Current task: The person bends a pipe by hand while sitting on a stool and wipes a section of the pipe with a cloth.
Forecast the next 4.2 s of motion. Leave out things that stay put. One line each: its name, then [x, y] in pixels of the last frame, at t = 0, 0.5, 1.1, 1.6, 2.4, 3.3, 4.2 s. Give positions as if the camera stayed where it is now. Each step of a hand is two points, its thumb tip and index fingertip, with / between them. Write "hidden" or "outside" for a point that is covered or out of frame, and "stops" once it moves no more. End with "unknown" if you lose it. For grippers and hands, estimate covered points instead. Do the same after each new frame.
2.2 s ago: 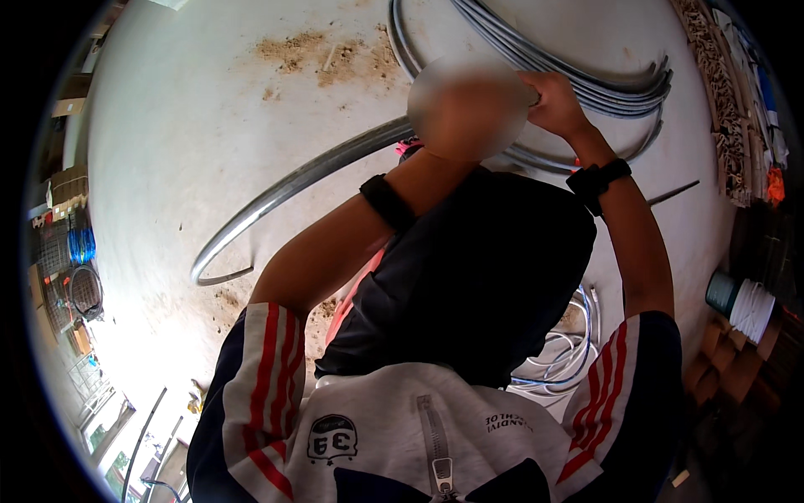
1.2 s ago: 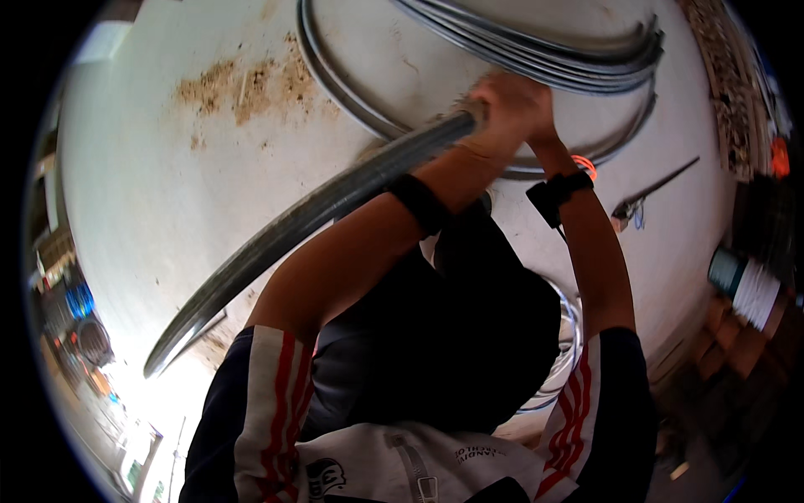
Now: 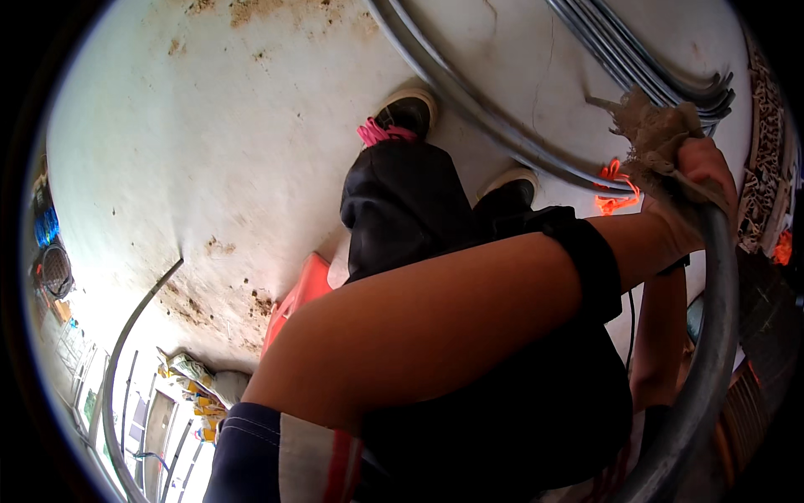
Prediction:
curved shiny gray metal pipe: [666, 459] [538, 502] [756, 374] [632, 455] [381, 264] outside [404, 58]
brown wiping cloth: [656, 136] [656, 139] [662, 135] [651, 128] [607, 107] [578, 63] [605, 92]
left hand: [683, 186]/[684, 166] [654, 154]/[673, 141] [659, 128]/[685, 136] [647, 141]/[651, 129] [604, 131]/[601, 118] [605, 80]/[600, 79] [605, 90]/[605, 92]
right hand: [668, 197]/[680, 182] [675, 212]/[686, 197] [669, 214]/[680, 201] [657, 190]/[668, 180] [632, 113]/[645, 120] [577, 83]/[584, 83] [592, 91]/[599, 88]

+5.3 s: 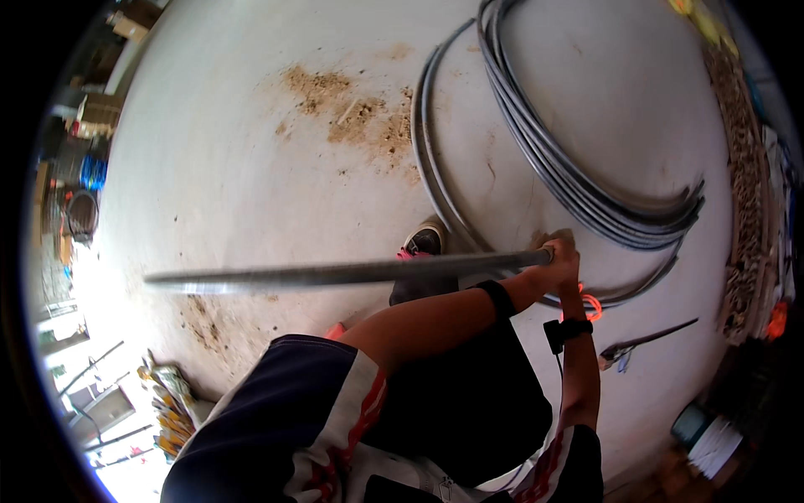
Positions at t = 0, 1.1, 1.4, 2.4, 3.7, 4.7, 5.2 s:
curved shiny gray metal pipe: [327, 274] [196, 285] [196, 322] [230, 389] [583, 177] hidden hidden
brown wiping cloth: [550, 239] [445, 304] [473, 337] [529, 415] [602, 228] [606, 204] hidden
curved dull gray metal pipe: [467, 249] [467, 249] [467, 249] [467, 249] [467, 249] [467, 249] [465, 266]
left hand: [549, 253]/[550, 247] [164, 320]/[145, 291] [172, 308]/[149, 304] outside/[113, 434] [540, 134]/[546, 127] [492, 230]/[504, 219] [455, 231]/[457, 227]
right hand: [541, 251]/[542, 245] [467, 340]/[473, 319] [549, 377]/[538, 353] [610, 423]/[626, 416] [628, 236]/[637, 223] [626, 222]/[632, 214] [531, 275]/[538, 261]

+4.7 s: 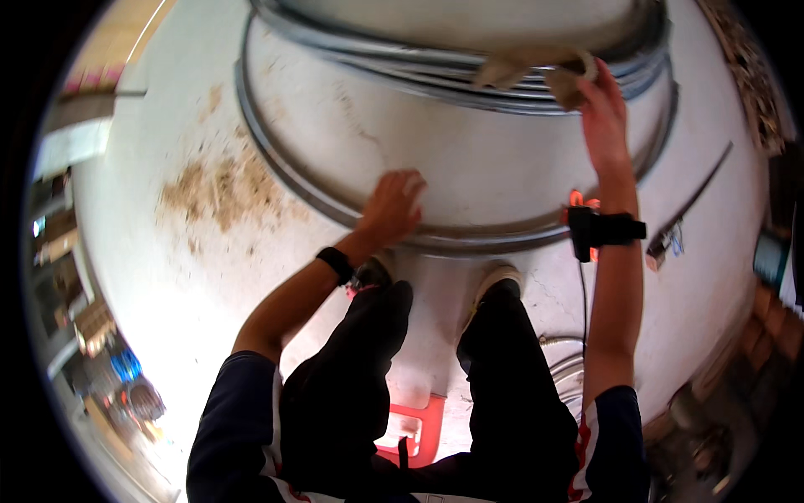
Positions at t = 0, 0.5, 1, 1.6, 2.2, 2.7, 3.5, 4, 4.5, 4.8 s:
curved dull gray metal pipe: [459, 249] [424, 248] [440, 262] [427, 322] [331, 392] [288, 398] hidden outside [309, 460] [308, 460]
bright orange cord: [580, 207] [580, 207] [580, 207] [586, 232] [586, 354] [554, 462] outside hidden hidden hidden
left hand: [417, 207]/[421, 183] [387, 226]/[387, 220] [394, 259]/[387, 244] [361, 323]/[334, 308] [265, 397]/[229, 374] [205, 400]/[170, 370] [97, 432]/[91, 427] [194, 496]/[187, 494] [319, 482]/[314, 484] [320, 483]/[321, 485]
right hand: [588, 82]/[591, 62] [508, 219]/[505, 196] [527, 263]/[537, 254] [529, 303]/[539, 295] [540, 320]/[548, 318] [494, 326]/[499, 314] outside [202, 502]/[186, 498] [293, 399]/[286, 399] [290, 397]/[287, 397]

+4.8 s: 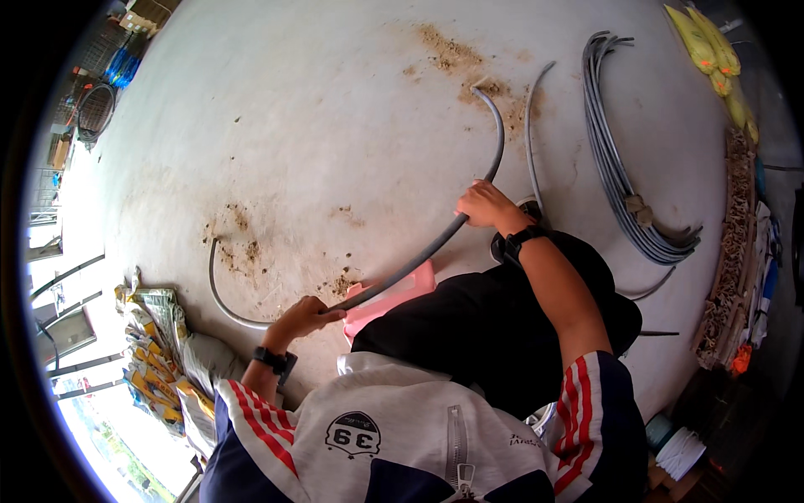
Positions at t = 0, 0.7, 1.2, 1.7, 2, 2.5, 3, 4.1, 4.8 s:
curved dull gray metal pipe: [404, 272] [430, 254] [431, 264] [430, 264] [434, 264] [437, 273] [432, 274] [429, 271] [421, 262]
left hand: [342, 315]/[319, 324] [375, 308]/[356, 317] [373, 319]/[352, 325] [371, 311]/[349, 316] [380, 318]/[357, 323] [389, 320]/[367, 325] [387, 315]/[363, 319] [378, 316]/[353, 320] [352, 322]/[329, 329]
right hand: [468, 212]/[468, 210] [486, 182]/[484, 184] [485, 194]/[484, 194] [488, 191]/[488, 193] [495, 193]/[495, 195] [491, 184]/[500, 186] [496, 185]/[506, 188] [495, 180]/[503, 182] [483, 176]/[489, 177]

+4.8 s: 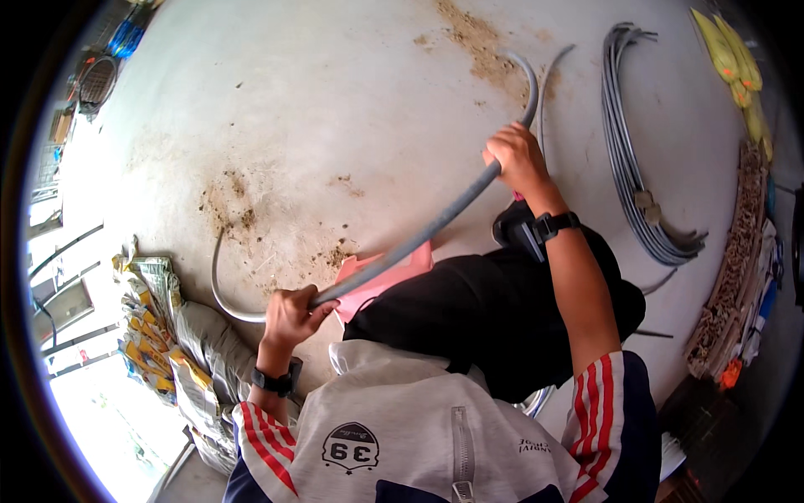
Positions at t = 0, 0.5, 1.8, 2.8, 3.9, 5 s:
curved dull gray metal pipe: [415, 243] [421, 241] [423, 239] [423, 236] [349, 110] [339, 154]
left hand: [339, 303]/[314, 308] [345, 299]/[321, 303] [348, 295]/[322, 299] [346, 290]/[322, 291] [258, 220]/[238, 226] [251, 258]/[240, 259]
right hand: [490, 154]/[496, 157] [493, 163]/[498, 164] [493, 163]/[502, 167] [499, 163]/[505, 167] [500, 60]/[506, 54] [515, 56]/[518, 51]

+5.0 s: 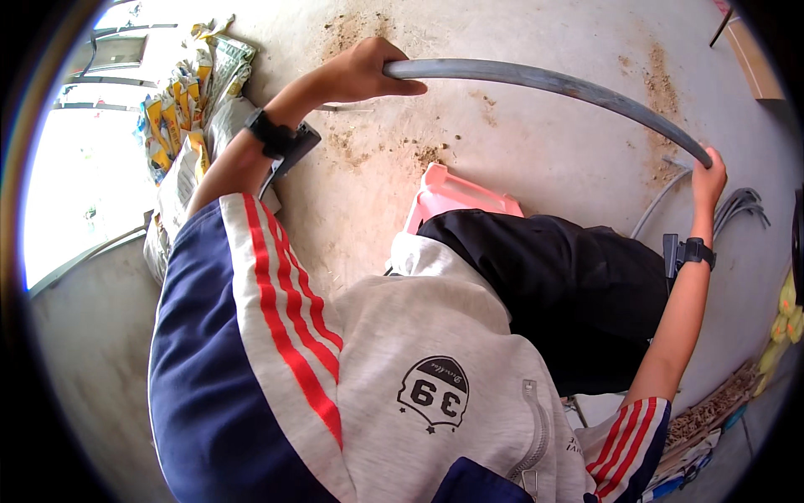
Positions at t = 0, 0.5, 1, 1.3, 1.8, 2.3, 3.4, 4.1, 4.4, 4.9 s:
curved dull gray metal pipe: [559, 83] [572, 69] [575, 83] [579, 85] [588, 93] [610, 158] [594, 193] [599, 199] [590, 193] [562, 183]
left hand: [419, 87]/[396, 79] [417, 67]/[396, 61] [426, 63]/[406, 58] [429, 63]/[414, 58] [401, 65]/[391, 64] [462, 129]/[451, 126] [507, 183]/[499, 172] [509, 183]/[504, 170] [539, 187]/[531, 173] [491, 125]/[474, 107]
right hand: [701, 144]/[705, 143] [704, 142]/[704, 151] [698, 149]/[702, 152] [699, 150]/[701, 160] [700, 152]/[703, 150] [709, 156]/[713, 162] [675, 183]/[678, 197] [684, 188]/[687, 199] [657, 199]/[667, 196] [637, 203]/[645, 203]

